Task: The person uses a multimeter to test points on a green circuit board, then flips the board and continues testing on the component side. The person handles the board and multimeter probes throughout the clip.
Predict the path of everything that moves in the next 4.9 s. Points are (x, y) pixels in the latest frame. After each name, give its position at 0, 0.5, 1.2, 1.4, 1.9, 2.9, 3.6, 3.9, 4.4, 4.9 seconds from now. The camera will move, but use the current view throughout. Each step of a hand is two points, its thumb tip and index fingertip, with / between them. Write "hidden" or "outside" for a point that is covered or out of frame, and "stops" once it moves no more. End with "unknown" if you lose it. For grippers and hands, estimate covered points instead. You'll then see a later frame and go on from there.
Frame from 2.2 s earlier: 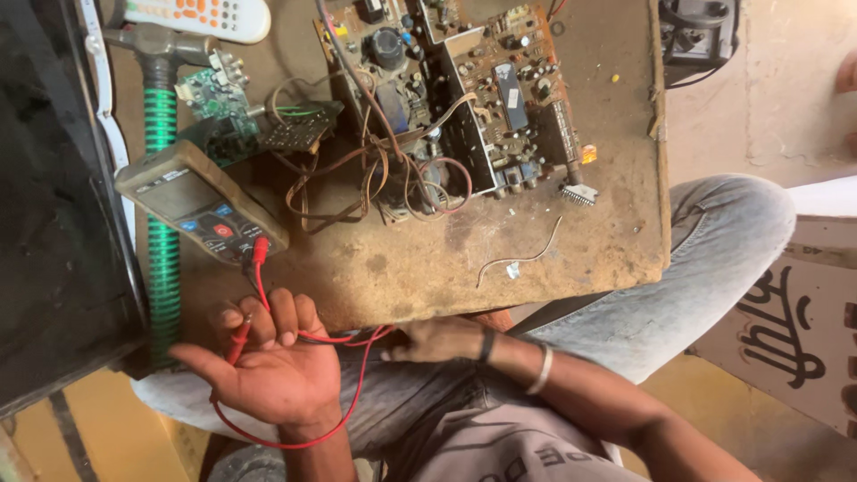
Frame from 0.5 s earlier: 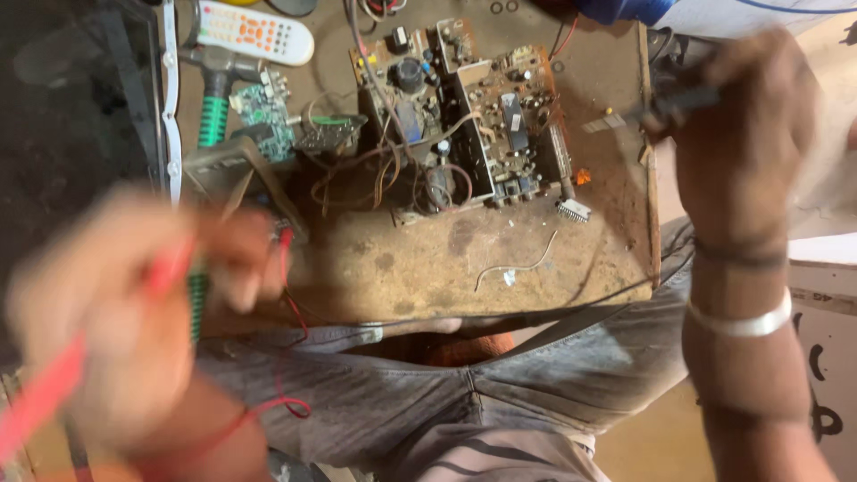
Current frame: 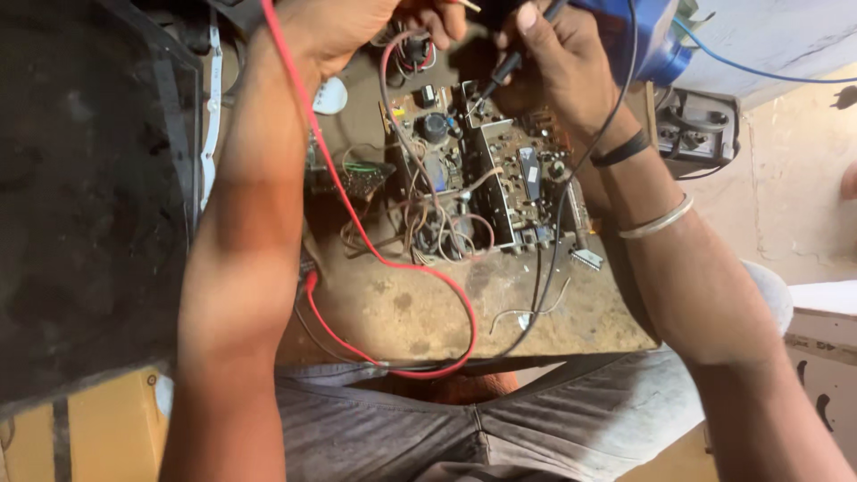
red multimeter probe: (314, 155) (427, 6) (481, 3) outside (421, 33) (470, 116) (430, 102) (438, 108) (427, 116) (437, 113)
black multimeter probe: (514, 58) (538, 72) (503, 69) (510, 72) (519, 66) (516, 71) (526, 68) (520, 70) (524, 71) (501, 82)
left hand: outside/(464, 15) (529, 39)/(472, 30) (508, 42)/(466, 42) (495, 29)/(456, 27) (494, 63)/(461, 52) (520, 129)/(477, 68) (429, 94)/(440, 87) (435, 99)/(439, 89) (417, 102)/(422, 99) (421, 101)/(421, 100)
right hand: (526, 12)/(505, 50) (484, 98)/(492, 91) (464, 95)/(483, 102) (473, 89)/(485, 103) (485, 86)/(488, 103) (482, 87)/(475, 96) (497, 77)/(492, 98) (489, 74)/(493, 100) (489, 65)/(500, 98) (470, 92)/(484, 110)

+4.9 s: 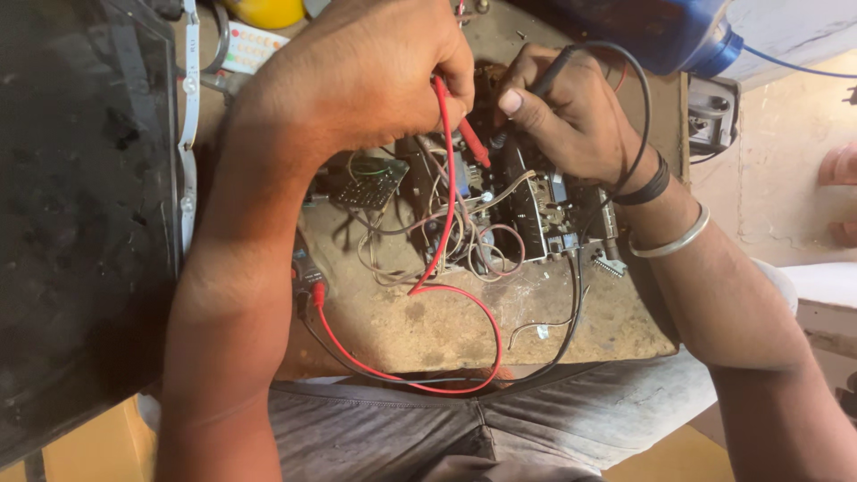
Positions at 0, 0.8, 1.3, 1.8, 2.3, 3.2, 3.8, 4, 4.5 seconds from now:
red multimeter probe: (465, 127) (470, 128) (473, 133) (474, 131) (474, 135) (477, 136) (481, 133) (484, 137) (489, 135)
black multimeter probe: (536, 91) (527, 84) (528, 82) (535, 81) (589, 77) (622, 28) (592, 40) (598, 37) (631, 25)
left hand: (447, 113)/(447, 112) (458, 112)/(450, 109) (453, 120)/(458, 123) (457, 120)/(458, 122) (462, 123)/(464, 117) (463, 128)/(459, 123) (467, 125)/(459, 124) (466, 121)/(470, 118) (473, 122)/(481, 118)
right hand: (501, 102)/(511, 119) (504, 84)/(505, 113) (501, 83)/(508, 113) (508, 82)/(514, 113) (566, 62)/(559, 98) (604, 8)/(586, 55) (537, 49)/(545, 59) (545, 47)/(549, 55) (563, 32)/(551, 70)

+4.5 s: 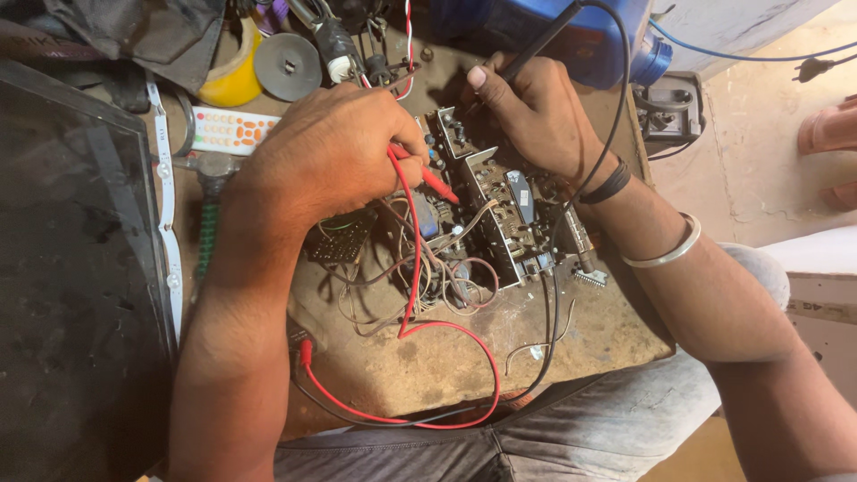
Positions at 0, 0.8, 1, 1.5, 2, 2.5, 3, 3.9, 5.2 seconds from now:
black multimeter probe: (529, 54) (565, 41) (556, 38) (508, 45) (580, 41) (548, 42) (556, 39) (557, 143) (614, 128)
left hand: (408, 167)/(416, 161) (414, 166)/(425, 107) (412, 167)/(421, 107) (406, 168)/(414, 118) (406, 166)/(410, 137) stops
right hand: (471, 73)/(473, 103) (495, 57)/(482, 90) (507, 51)/(498, 92) (489, 77)/(514, 123) (573, 27)/(518, 75) (505, 51)/(504, 84) (530, 27)/(508, 65) (517, 149)/(523, 120) (546, 153)/(556, 141)

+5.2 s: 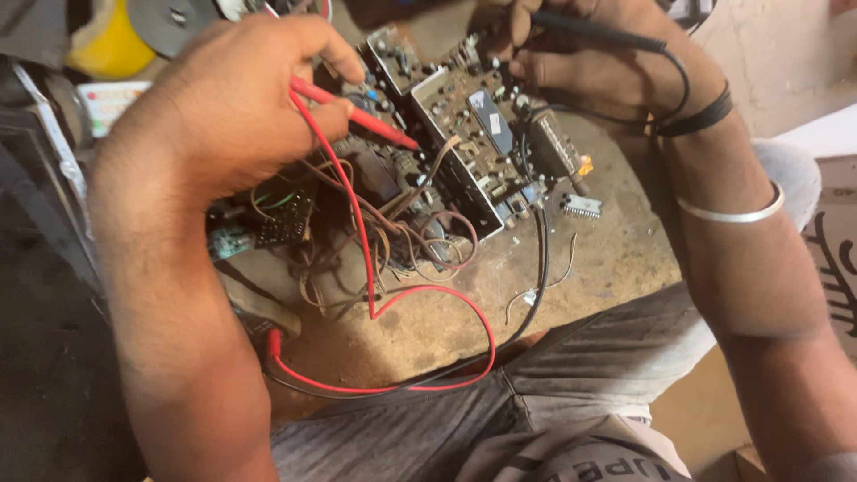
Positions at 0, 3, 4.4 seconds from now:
black multimeter probe: (589, 31) hidden (603, 65)
left hand: (332, 119)/(344, 81) (329, 132)/(334, 105) (332, 127)/(338, 105)
right hand: (509, 79)/(519, 61) (551, 25)/(535, 45) (536, 59)/(537, 62)

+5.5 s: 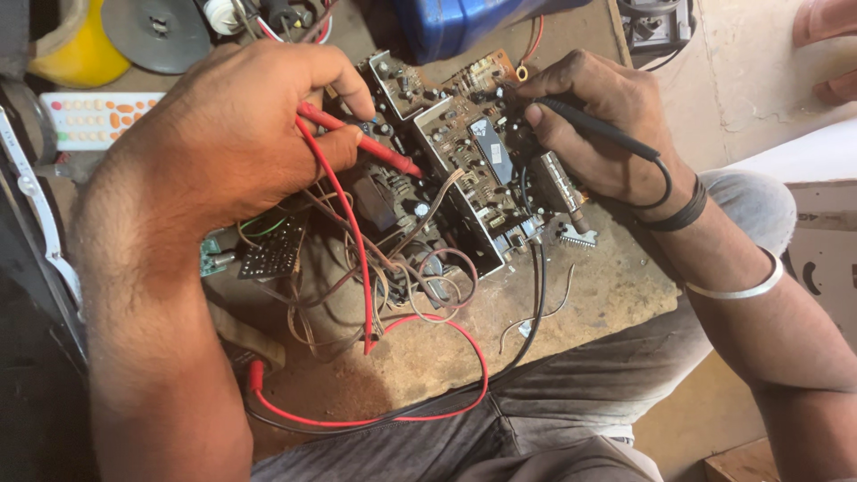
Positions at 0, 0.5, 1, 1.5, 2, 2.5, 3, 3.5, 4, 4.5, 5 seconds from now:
red multimeter probe: (359, 139) (359, 139) (362, 142) (363, 140) (346, 109) (344, 110) (333, 116) (329, 114) (340, 114) (337, 123) (345, 125)
black multimeter probe: (595, 126) (600, 125) (598, 126) (604, 126) (597, 140) (589, 144) (582, 135) (581, 141) (585, 133) (616, 119) (592, 133)
left hand: (348, 139)/(355, 108) (346, 135)/(351, 112) (354, 138)/(361, 120) (349, 137)/(356, 126) (368, 107)/(364, 81) (360, 103)/(365, 87) (351, 99)/(351, 108) (351, 82)/(320, 110) (341, 70)/(314, 110) (323, 108)/(322, 128) (343, 117)/(343, 131)
right hand: (531, 109)/(539, 100) (534, 105)/(543, 102) (537, 102)/(544, 102) (545, 99)/(547, 98) (539, 116)/(529, 88) (539, 140)/(521, 90) (535, 127)/(504, 86) (557, 146)/(512, 78) (558, 133)/(520, 78) (583, 106)/(548, 69) (546, 128)/(525, 75)

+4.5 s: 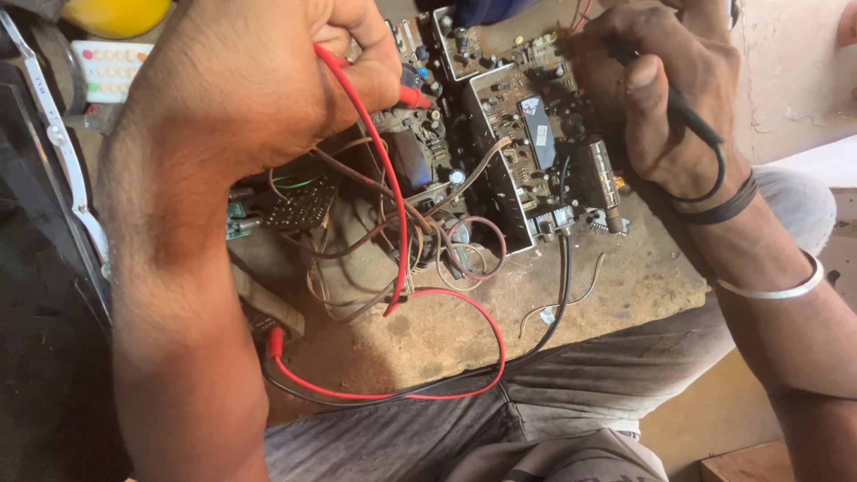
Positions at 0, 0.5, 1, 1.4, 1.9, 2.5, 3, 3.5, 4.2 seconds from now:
red multimeter probe: (376, 82) (383, 86) (380, 84) (381, 85) (378, 85) (380, 85) (376, 89) (372, 88) (361, 98)
black multimeter probe: (674, 100) (645, 114) (646, 120) (647, 123) (651, 125) (684, 115) (654, 110) (652, 103) (697, 110)
left hand: (364, 64)/(361, 86) (382, 77)/(381, 92) (388, 79)/(381, 89) (389, 86)/(382, 88) (387, 91)/(383, 90) (391, 84)/(388, 87) (396, 90)/(382, 93) (390, 91)/(377, 94) (367, 108)/(358, 105)
right hand: (644, 81)/(600, 45) (598, 104)/(575, 50) (604, 98)/(574, 58) (616, 100)/(582, 63) (620, 90)/(580, 57) (646, 72)/(606, 38) (595, 69)/(603, 79) (604, 80)/(592, 67) (611, 89)/(601, 88)

